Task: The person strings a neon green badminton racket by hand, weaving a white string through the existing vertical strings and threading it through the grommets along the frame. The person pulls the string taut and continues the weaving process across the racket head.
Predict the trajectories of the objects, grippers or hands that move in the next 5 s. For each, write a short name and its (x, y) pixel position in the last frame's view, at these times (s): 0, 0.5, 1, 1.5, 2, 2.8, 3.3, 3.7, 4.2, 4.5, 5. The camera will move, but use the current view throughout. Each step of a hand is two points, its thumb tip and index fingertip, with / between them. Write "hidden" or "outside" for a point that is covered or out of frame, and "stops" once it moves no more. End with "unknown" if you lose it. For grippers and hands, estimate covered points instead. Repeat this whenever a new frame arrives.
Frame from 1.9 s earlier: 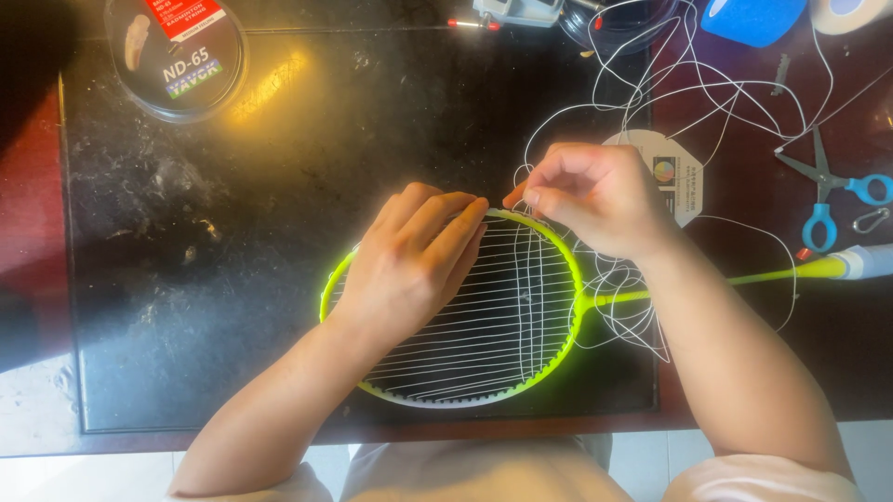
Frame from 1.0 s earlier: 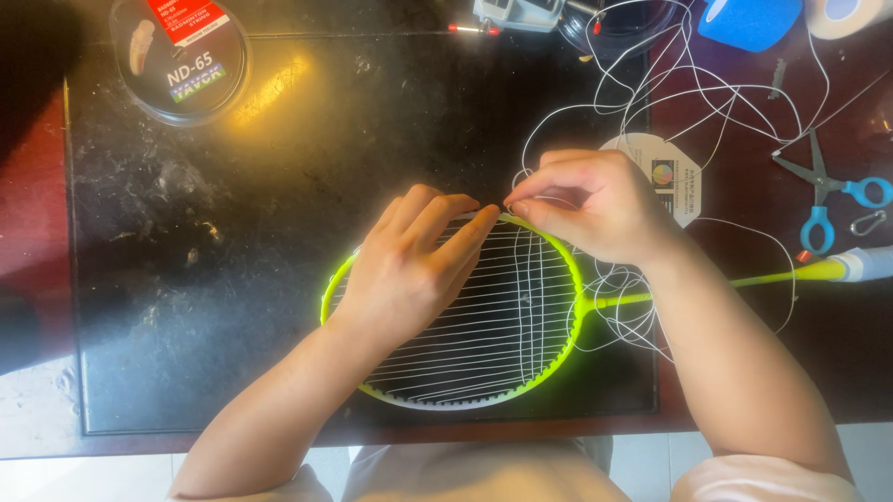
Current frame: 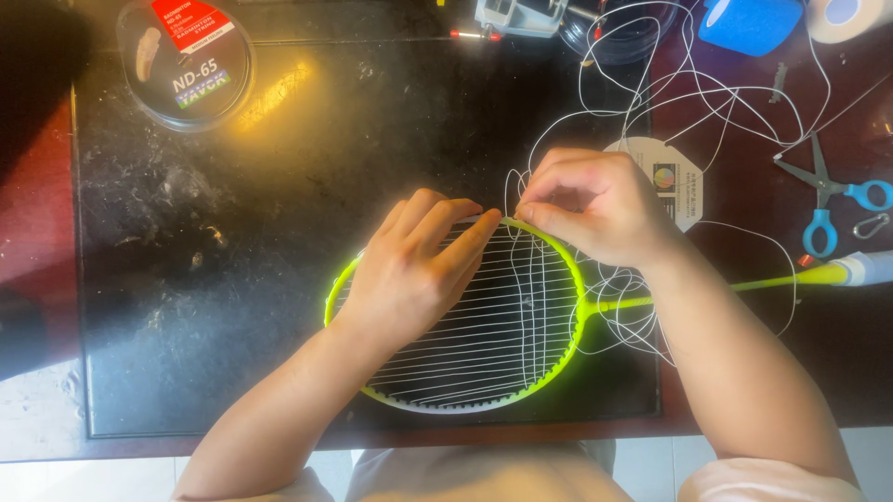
right hand: (525, 214)/(527, 214) (522, 216)/(524, 216) (520, 216)/(515, 217) (520, 226)/(516, 225) (524, 221)/(518, 222) (532, 226)/(520, 220) (521, 234)/(526, 220) (519, 238)/(522, 222) (532, 231)/(527, 227) (522, 229)/(520, 225) (523, 231)/(531, 225)

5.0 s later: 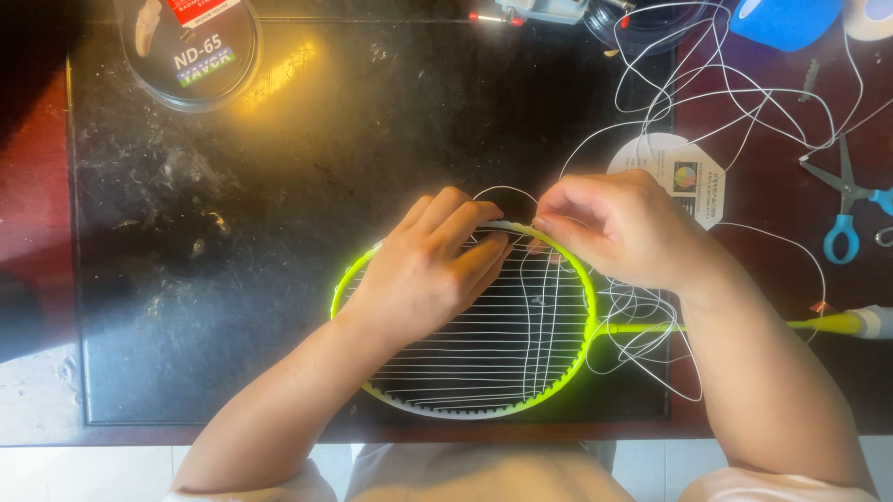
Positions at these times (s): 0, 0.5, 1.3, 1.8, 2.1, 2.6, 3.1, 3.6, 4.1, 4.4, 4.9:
long white racket string: (636, 132) (636, 134) (655, 140) (665, 141) (668, 143) (656, 143) (666, 151) (652, 155) (641, 160) (639, 160) (628, 160)
left hand: (496, 259)/(498, 242) (500, 257)/(495, 244) (537, 244)/(524, 241) (493, 285)/(485, 289) (363, 382)/(348, 390) (560, 254)/(528, 249) (557, 266)/(518, 264) (541, 280)/(531, 269) (537, 278)/(528, 270) (535, 276)/(532, 261) (534, 276)/(528, 262)
right hand: (539, 228)/(548, 222) (541, 231)/(540, 233) (545, 225)/(537, 227) (550, 230)/(527, 218) (552, 227)/(531, 207) (554, 235)/(537, 211) (562, 227)/(541, 206) (572, 230)/(548, 218) (573, 234)/(548, 224) (570, 245)/(549, 230) (566, 262)/(540, 225)

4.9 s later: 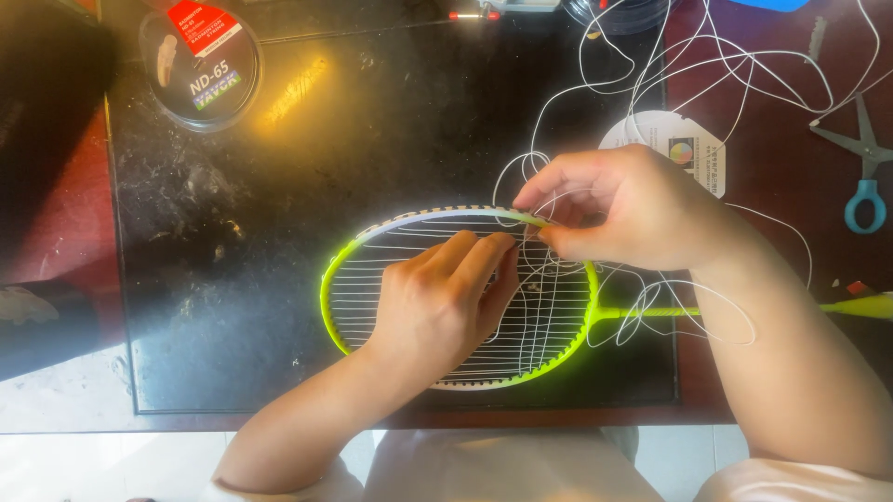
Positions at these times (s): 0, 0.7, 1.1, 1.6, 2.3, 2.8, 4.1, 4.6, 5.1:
neon green badminton racket: (498, 303) (497, 302) (497, 301) (497, 296) (480, 308) (480, 308) (486, 292) stops
long white racket string: (597, 139) (593, 139) (596, 139) (598, 139) (573, 169) (584, 173) (575, 142) stops
left hand: (513, 260)/(504, 247) (508, 263)/(493, 255) (512, 257)/(500, 244) (451, 257)/(478, 229) (491, 323)/(518, 290) (503, 363)/(520, 329) (494, 226)/(481, 224) (485, 221)/(477, 218) (476, 224)/(483, 209)
right hand: (549, 246)/(521, 210) (555, 237)/(516, 199) (556, 239)/(515, 200) (541, 233)/(514, 201) (527, 326)/(533, 279) (533, 350)/(512, 348) (535, 204)/(533, 163) (516, 196)/(526, 169) (513, 200)/(520, 176)

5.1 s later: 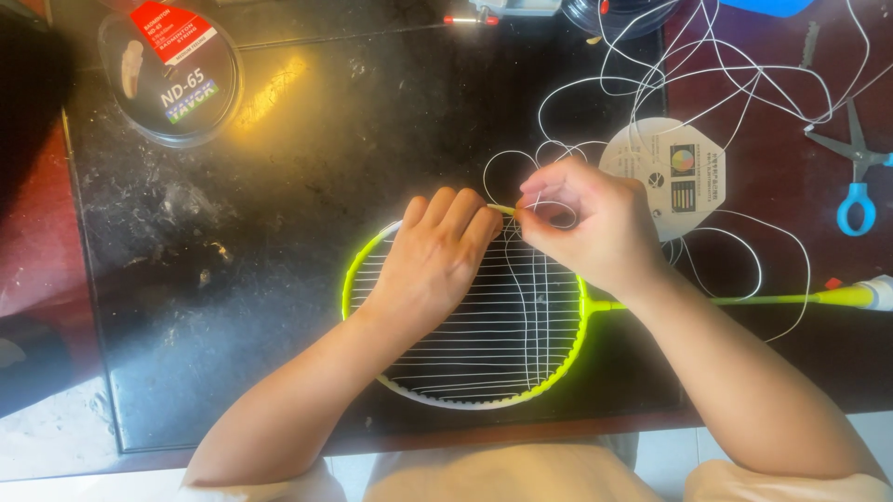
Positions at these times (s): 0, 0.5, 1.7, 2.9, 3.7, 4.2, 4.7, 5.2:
left hand: (483, 240)/(490, 224) (491, 233)/(489, 220) (501, 239)/(495, 239) (481, 270)/(491, 248) (476, 255)/(472, 242) (473, 242)/(466, 230) (462, 239)/(458, 228) (468, 251)/(461, 242)
right hand: (521, 214)/(528, 190) (510, 228)/(510, 204) (514, 225)/(534, 196) (520, 262)/(514, 256) (510, 257)/(511, 244) (497, 247)/(502, 233) (487, 231)/(489, 220) (495, 239)/(498, 226)

